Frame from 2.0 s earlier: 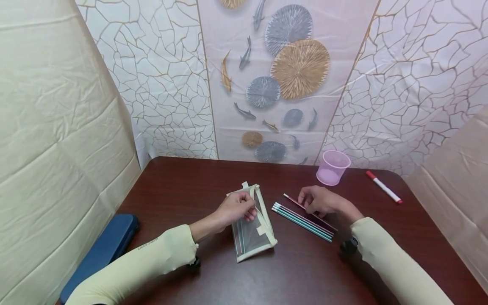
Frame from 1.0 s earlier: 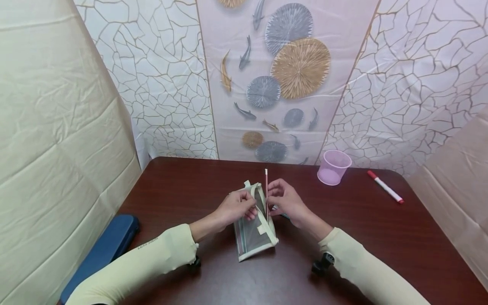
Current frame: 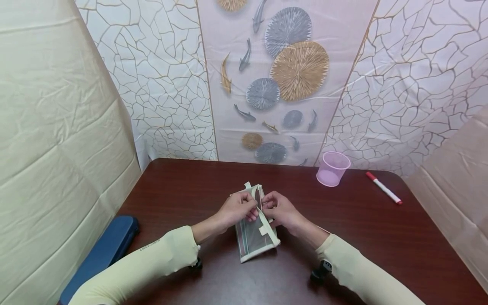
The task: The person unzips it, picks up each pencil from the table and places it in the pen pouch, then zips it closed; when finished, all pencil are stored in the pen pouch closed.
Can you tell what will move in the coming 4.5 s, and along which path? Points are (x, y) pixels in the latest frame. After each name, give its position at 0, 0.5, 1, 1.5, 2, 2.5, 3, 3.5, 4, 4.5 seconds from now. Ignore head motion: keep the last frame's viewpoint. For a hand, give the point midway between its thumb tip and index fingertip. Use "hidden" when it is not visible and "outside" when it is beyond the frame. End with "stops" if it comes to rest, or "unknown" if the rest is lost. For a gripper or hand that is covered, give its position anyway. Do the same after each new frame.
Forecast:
pink pencil: (304, 220) (304, 220) (304, 220) (304, 220) (304, 220) (306, 219) (308, 218) (310, 215) (287, 196) (270, 198)
right hand: (266, 205) (273, 199) (292, 193) (298, 205) (298, 209) (299, 210) (300, 209) (300, 207) (287, 184) (275, 190)

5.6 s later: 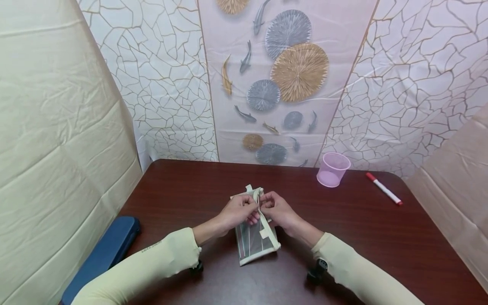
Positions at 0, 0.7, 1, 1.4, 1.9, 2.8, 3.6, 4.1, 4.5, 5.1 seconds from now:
dark green pencil: (304, 222) (304, 222) (304, 222) (304, 222) (304, 222) (307, 219) (307, 212) (288, 198) (270, 200) (262, 212)
right hand: (265, 203) (285, 191) (295, 195) (298, 208) (298, 212) (299, 210) (297, 203) (286, 185) (275, 186) (267, 201)

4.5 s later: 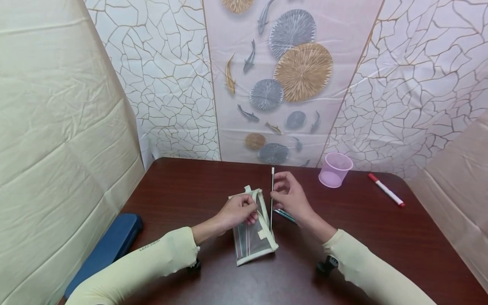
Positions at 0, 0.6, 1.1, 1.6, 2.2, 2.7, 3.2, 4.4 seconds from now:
dark green pencil: (272, 200) (264, 211) (260, 219) hidden hidden hidden hidden hidden
right hand: (277, 186) (269, 201) (265, 205) (275, 200) (297, 199) (299, 213) (300, 215) (303, 209)

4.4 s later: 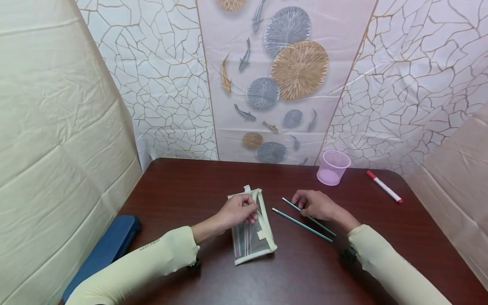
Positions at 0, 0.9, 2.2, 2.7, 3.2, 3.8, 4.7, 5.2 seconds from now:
teal pencil: (309, 217) (290, 195) (257, 218) hidden hidden hidden hidden hidden
teal pencil: (302, 225) (302, 225) (302, 225) (302, 225) (302, 225) (302, 225) (302, 224) (296, 217)
right hand: (301, 207) (289, 183) (264, 205) (276, 197) (298, 190) (298, 210) (295, 218) (291, 207)

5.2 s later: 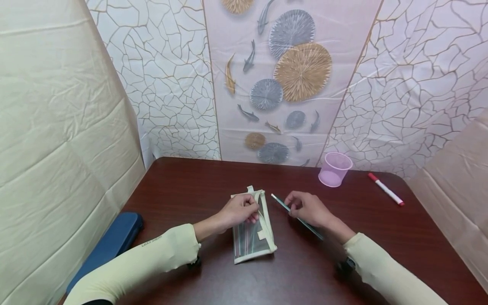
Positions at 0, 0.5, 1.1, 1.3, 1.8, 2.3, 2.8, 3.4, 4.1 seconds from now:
teal pencil: (297, 217) (277, 203) (265, 217) (263, 219) (261, 220) (259, 223) hidden hidden hidden
right hand: (293, 208) (280, 191) (271, 208) (269, 209) (268, 209) (265, 210) (276, 211) (282, 241) (279, 238)

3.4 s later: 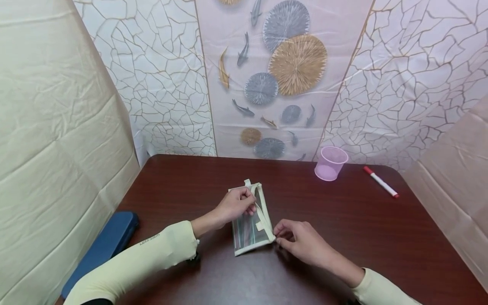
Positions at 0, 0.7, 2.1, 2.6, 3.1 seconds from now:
mesh pen pouch with cream zipper: (251, 219) (248, 215) (244, 209) (247, 211) (258, 215)
left hand: (259, 201) (257, 198) (264, 230) (266, 231) (272, 236)
right hand: (279, 237) (276, 234) (271, 229) (273, 208) (286, 192)

